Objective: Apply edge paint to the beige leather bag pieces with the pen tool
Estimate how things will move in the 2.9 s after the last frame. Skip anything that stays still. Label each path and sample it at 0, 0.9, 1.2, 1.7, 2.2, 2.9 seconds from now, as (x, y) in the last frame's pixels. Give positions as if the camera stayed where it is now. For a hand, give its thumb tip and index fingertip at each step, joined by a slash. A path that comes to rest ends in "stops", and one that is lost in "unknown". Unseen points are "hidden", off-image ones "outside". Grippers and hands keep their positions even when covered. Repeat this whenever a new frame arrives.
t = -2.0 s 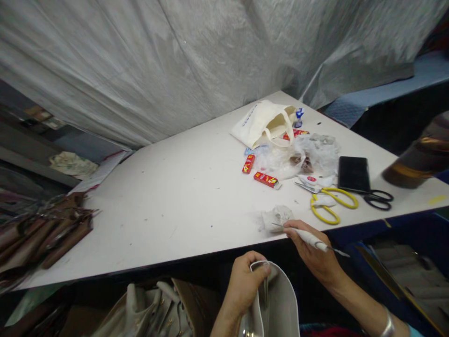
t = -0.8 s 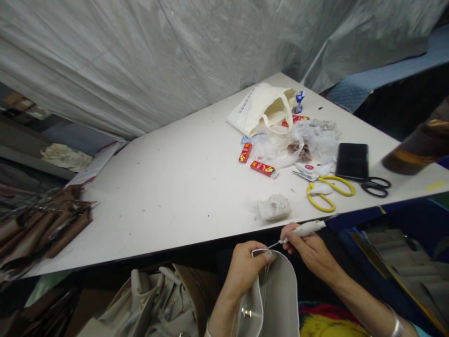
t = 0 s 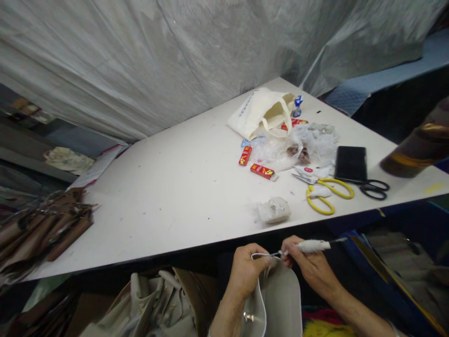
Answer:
white pen tool: (311, 246) (295, 227) (295, 226) (293, 234) (288, 236) (294, 274)
beige leather bag piece: (275, 298) (265, 295) (265, 297) (266, 299) (267, 300) (268, 313)
left hand: (271, 262)/(269, 261) (260, 253)/(253, 254) (260, 254)/(254, 254) (262, 254)/(257, 254) (261, 256)/(258, 255) (258, 261)/(258, 262)
right hand: (287, 241)/(283, 254) (276, 220)/(274, 220) (277, 220)/(275, 221) (274, 236)/(274, 249) (269, 239)/(270, 248) (271, 263)/(265, 257)

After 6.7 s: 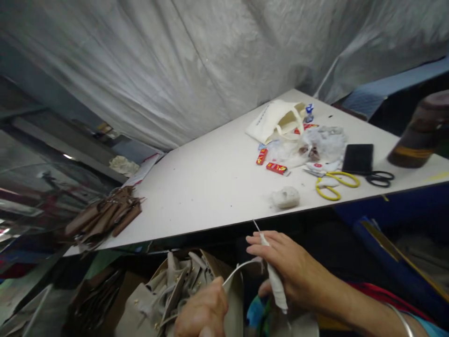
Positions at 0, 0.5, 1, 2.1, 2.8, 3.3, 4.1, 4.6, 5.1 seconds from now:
white pen tool: (274, 278) (295, 273) (305, 276) (326, 215) (300, 201) (314, 195) (309, 206) (321, 199) (300, 199)
beige leather bag piece: (256, 301) (277, 288) (285, 296) (280, 246) (282, 235) (285, 239) (290, 245) (287, 240) (283, 239)
left hand: (209, 334)/outside (214, 297)/(234, 323) (220, 289)/(240, 282) (266, 221)/(265, 226) (276, 215)/(274, 221) (278, 219)/(277, 222) (282, 223)/(281, 227) (277, 218)/(274, 223) (270, 214)/(267, 219)
right hand: (258, 295)/(250, 257) (269, 274)/(276, 261) (275, 265)/(274, 267) (299, 205)/(296, 204) (284, 197)/(284, 199) (291, 194)/(289, 200) (290, 207)/(292, 220) (297, 196)/(294, 204) (284, 195)/(284, 197)

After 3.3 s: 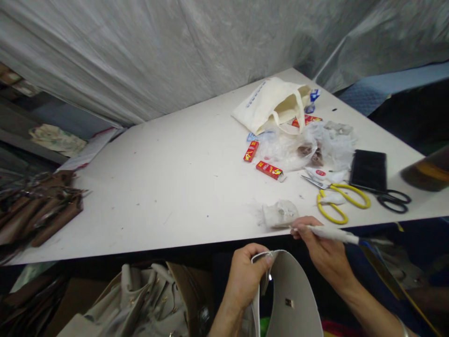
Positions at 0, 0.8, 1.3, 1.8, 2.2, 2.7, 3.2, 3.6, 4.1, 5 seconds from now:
white pen tool: (333, 234) (324, 251) (346, 244) (310, 235) (305, 231) (310, 234) (301, 230) (304, 242) (339, 303) (322, 323)
beige leather bag piece: (285, 296) (293, 311) (288, 302) (282, 296) (280, 298) (281, 302) (286, 308) (289, 311) (293, 331) outside
left hand: (274, 258)/(271, 259) (281, 269)/(278, 272) (273, 261)/(267, 263) (264, 252)/(257, 253) (263, 252)/(257, 251) (266, 257)/(263, 254) (272, 260)/(267, 258) (273, 262)/(267, 259) (275, 273)/(267, 272) (289, 317)/(277, 306)
right hand: (296, 226)/(291, 231) (296, 250)/(296, 266) (307, 233)/(299, 240) (287, 226)/(284, 227) (284, 224)/(282, 226) (287, 235)/(284, 246) (281, 236)/(280, 250) (279, 248)/(282, 259) (297, 273)/(286, 264) (278, 321)/(283, 307)

